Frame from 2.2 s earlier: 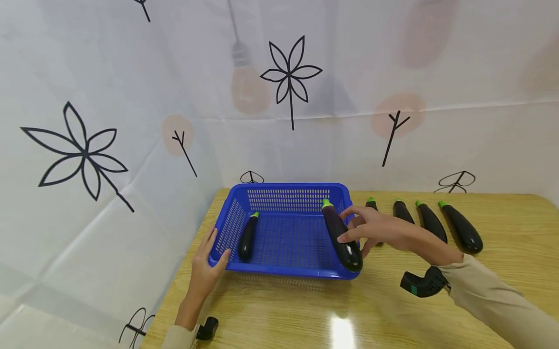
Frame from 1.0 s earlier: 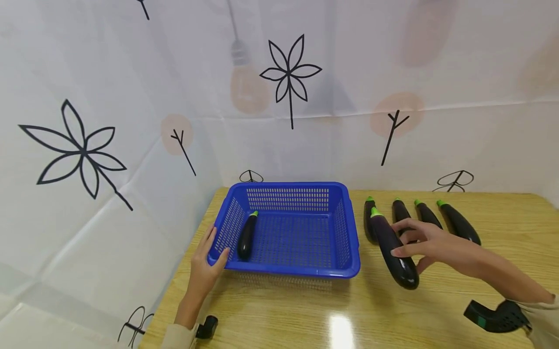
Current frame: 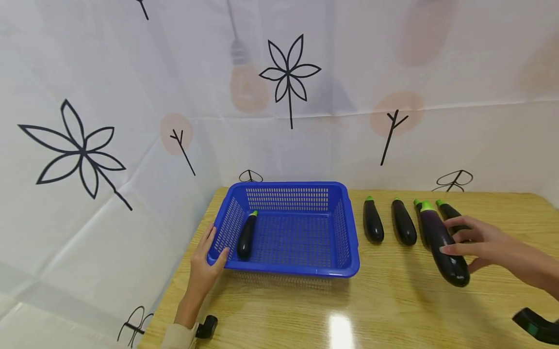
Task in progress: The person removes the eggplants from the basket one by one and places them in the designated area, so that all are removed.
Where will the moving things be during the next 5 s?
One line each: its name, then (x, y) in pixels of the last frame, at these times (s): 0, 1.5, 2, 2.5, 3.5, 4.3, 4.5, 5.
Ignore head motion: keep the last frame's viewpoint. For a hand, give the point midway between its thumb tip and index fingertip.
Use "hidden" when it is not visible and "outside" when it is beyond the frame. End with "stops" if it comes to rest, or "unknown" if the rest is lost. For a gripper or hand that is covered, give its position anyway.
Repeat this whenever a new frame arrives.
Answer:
dark purple eggplant: (444, 246) (481, 225) (486, 222) (488, 220) (489, 225) (493, 225) (487, 223) (487, 223)
right hand: (453, 235) (491, 219) unknown

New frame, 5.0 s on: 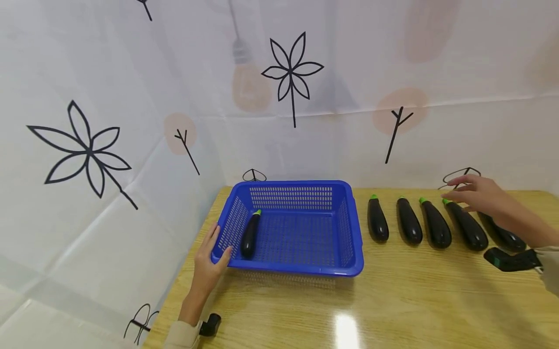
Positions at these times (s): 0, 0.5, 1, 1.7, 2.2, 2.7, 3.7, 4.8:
dark purple eggplant: (251, 236) (251, 236) (251, 236) (251, 236) (251, 236) (251, 236) (251, 236) (249, 224)
right hand: (456, 189) (409, 193) (369, 200) (325, 208) (302, 211) (284, 213) (254, 231) (253, 226)

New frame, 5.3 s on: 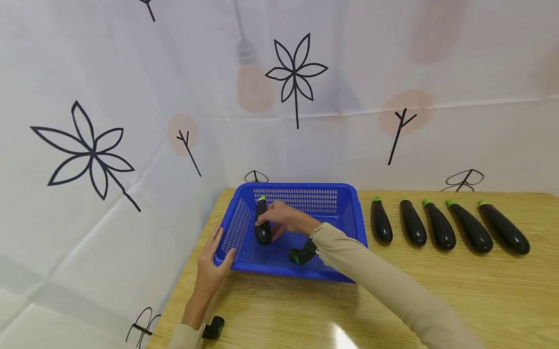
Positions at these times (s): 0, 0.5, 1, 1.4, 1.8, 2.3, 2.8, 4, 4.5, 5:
dark purple eggplant: (263, 222) (273, 221) (288, 225) (302, 227) (311, 229) (321, 231) (335, 232) (376, 236) (402, 240) hidden
right hand: (266, 223) (278, 216) (293, 218) (306, 220) (316, 221) (328, 223) (342, 222) (384, 224) (411, 229) unknown

